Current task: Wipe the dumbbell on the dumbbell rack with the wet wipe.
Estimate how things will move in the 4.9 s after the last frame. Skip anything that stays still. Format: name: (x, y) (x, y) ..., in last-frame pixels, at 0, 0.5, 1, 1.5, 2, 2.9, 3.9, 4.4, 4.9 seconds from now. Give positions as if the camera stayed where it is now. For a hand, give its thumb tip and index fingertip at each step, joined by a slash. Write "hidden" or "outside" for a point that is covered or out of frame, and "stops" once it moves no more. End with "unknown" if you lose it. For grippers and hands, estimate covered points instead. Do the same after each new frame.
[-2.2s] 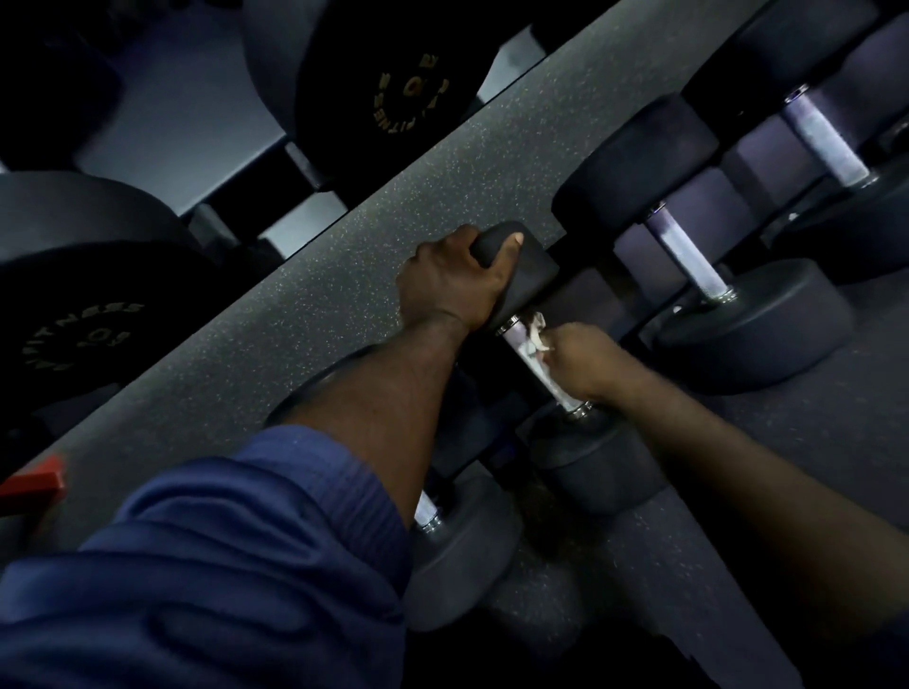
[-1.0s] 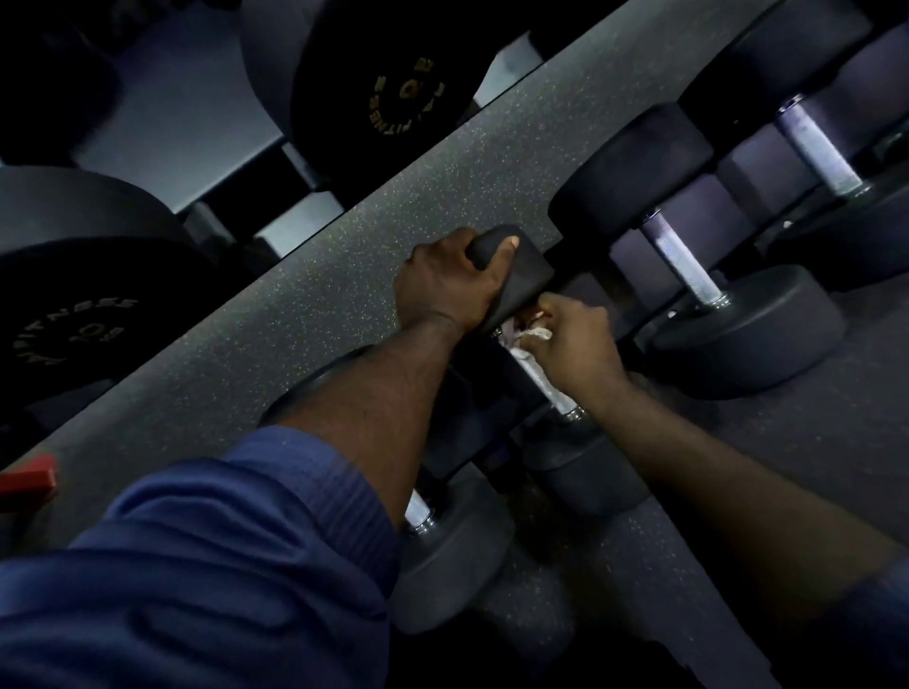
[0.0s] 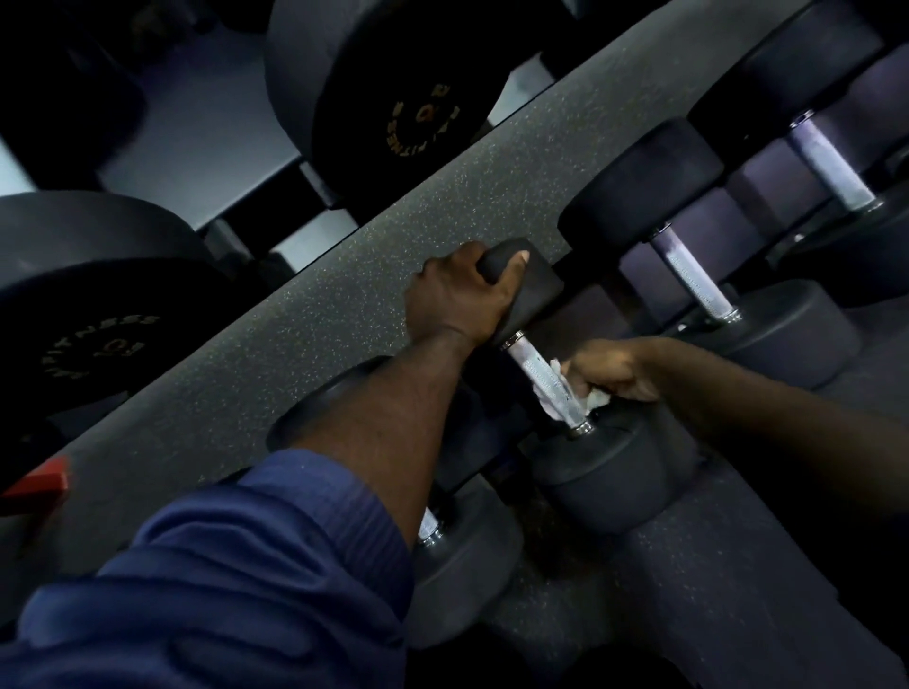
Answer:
crumpled white wet wipe: (562, 389) (557, 399) (550, 386) (529, 386) (520, 369) hidden (579, 397) (569, 410) (559, 422)
right hand: (587, 400)/(569, 406) (559, 396)/(551, 407) (556, 398)/(551, 380) (559, 418)/(567, 416) (559, 418)/(568, 407) (586, 411)/(591, 396) (574, 421)/(584, 391) (530, 438)/(533, 439) (527, 469)/(535, 459)

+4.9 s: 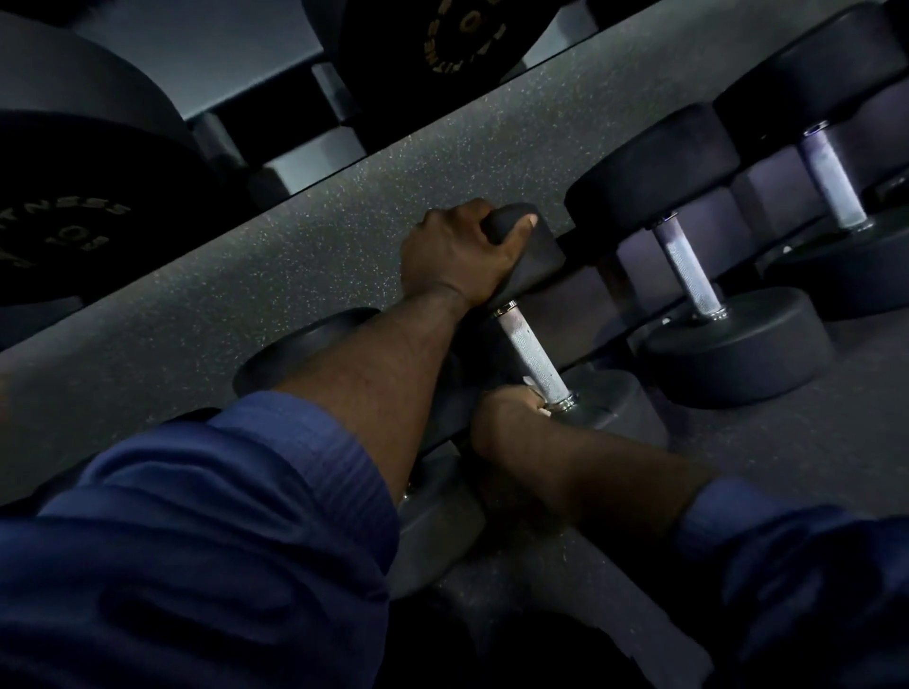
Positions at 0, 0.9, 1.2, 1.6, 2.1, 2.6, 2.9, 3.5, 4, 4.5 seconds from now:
crumpled white wet wipe: (537, 398) (559, 369) (545, 374) (531, 332) (511, 335) (544, 370) (538, 332) (593, 319) (597, 308) (604, 346)
left hand: (530, 211)/(487, 215) (534, 211)/(493, 217) (531, 209)/(491, 214) (526, 211)/(487, 217) (524, 214)/(487, 226) (529, 211)/(491, 213) (530, 218)/(498, 200) (600, 298)/(525, 205) (592, 249)/(529, 210) (637, 186)/(621, 129)
right hand: (500, 440)/(508, 432) (581, 372)/(562, 383) (552, 370)/(545, 381) (533, 328)/(520, 337) (519, 323)/(510, 339) (556, 367)/(559, 369) (553, 335)/(547, 323) (583, 326)/(583, 331) (597, 308)/(597, 295) (606, 317)/(596, 317)

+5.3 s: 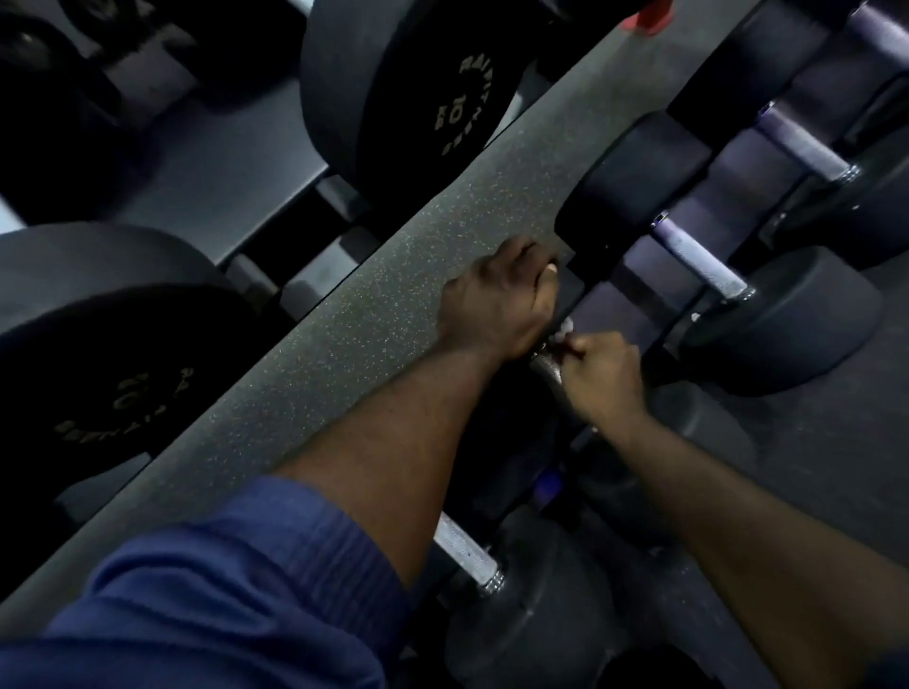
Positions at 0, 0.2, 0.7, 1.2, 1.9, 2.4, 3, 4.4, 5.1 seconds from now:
crumpled white wet wipe: (557, 344) (557, 357) (559, 340) (565, 335) (539, 356) (545, 355) (552, 354) (624, 402) (560, 382)
right hand: (572, 354)/(563, 360) (586, 351)/(565, 348) (580, 358)/(558, 355) (548, 342)/(583, 358) (538, 404)/(517, 389) (537, 406)/(540, 377) (560, 373)/(562, 366) (623, 393)/(624, 400) (579, 371)/(571, 373)

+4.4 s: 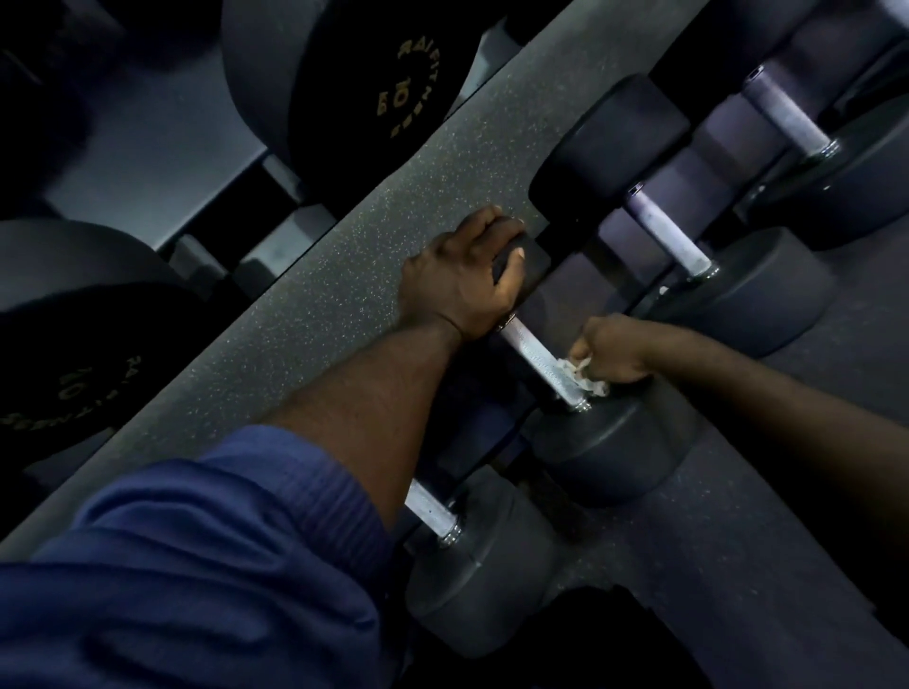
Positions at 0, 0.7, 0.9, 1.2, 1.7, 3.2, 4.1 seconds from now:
crumpled white wet wipe: (582, 376) (524, 355) (513, 337) (538, 374) (567, 382) (575, 353) (580, 373)
right hand: (582, 368)/(583, 374) (542, 345)/(535, 347) (522, 337)/(519, 338) (556, 398)/(545, 393) (594, 373)/(577, 376) (595, 375)/(605, 355) (587, 377)/(576, 372)

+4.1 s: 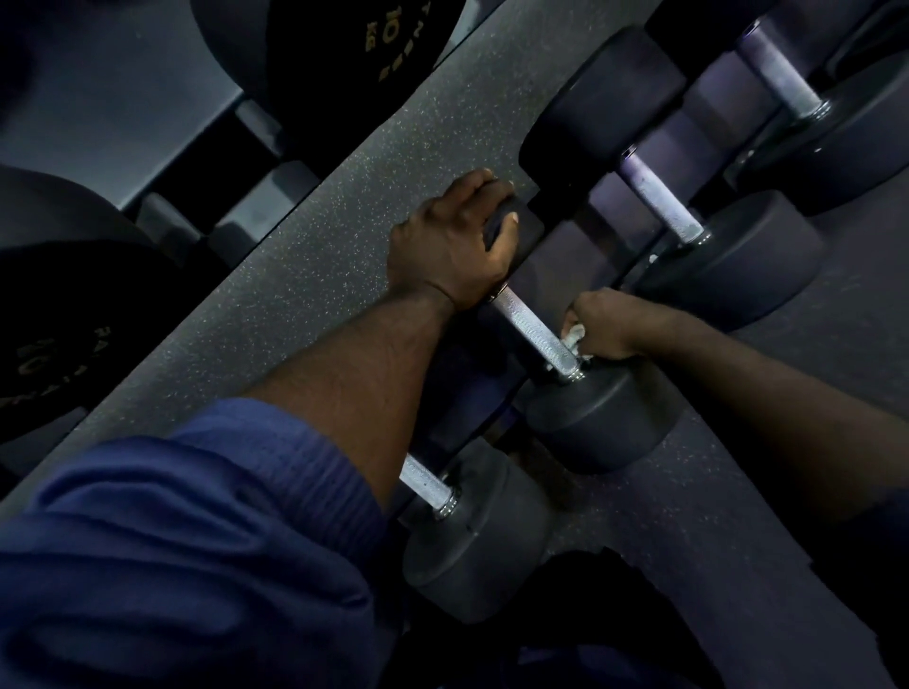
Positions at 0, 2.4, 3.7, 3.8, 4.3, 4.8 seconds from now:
crumpled white wet wipe: (572, 342) hidden (546, 295) (565, 322) (553, 330) (520, 319)
right hand: (580, 346)/(569, 342) (514, 387)/(522, 385) (538, 314)/(533, 311) (569, 331)/(574, 332) (549, 328)/(553, 324) (525, 320)/(495, 314)

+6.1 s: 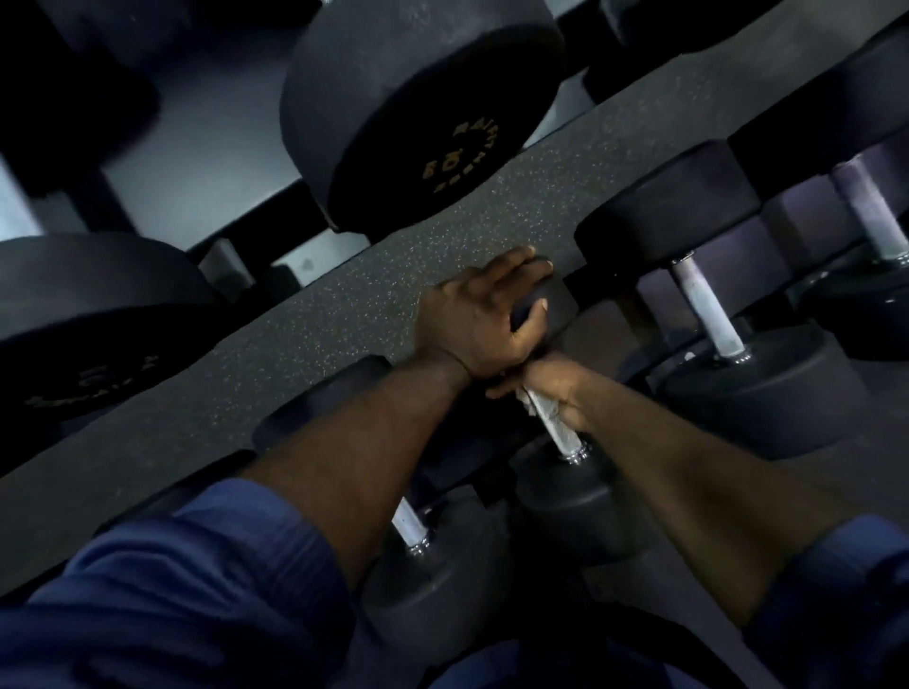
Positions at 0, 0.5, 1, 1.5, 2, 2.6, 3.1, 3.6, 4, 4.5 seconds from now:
crumpled white wet wipe: (531, 402) (548, 440) (548, 424) (589, 418) (605, 415) (599, 425) (597, 407) (746, 245) (705, 251) (707, 261)
left hand: (538, 299)/(543, 258) (541, 301)/(544, 262) (545, 317)/(539, 272) (552, 317)/(544, 272) (553, 317)/(544, 275) (555, 317)/(545, 273) (596, 303)/(598, 245) (757, 156)/(742, 154) (751, 157)/(739, 144) (745, 165)/(742, 148)
right hand: (501, 405)/(505, 388) (530, 415)/(507, 405) (565, 440)/(551, 453) (599, 431)/(572, 428) (603, 407)/(593, 409) (620, 430)/(616, 438) (608, 412)/(605, 407) (743, 253)/(737, 246) (710, 276)/(702, 273) (721, 268)/(700, 264)

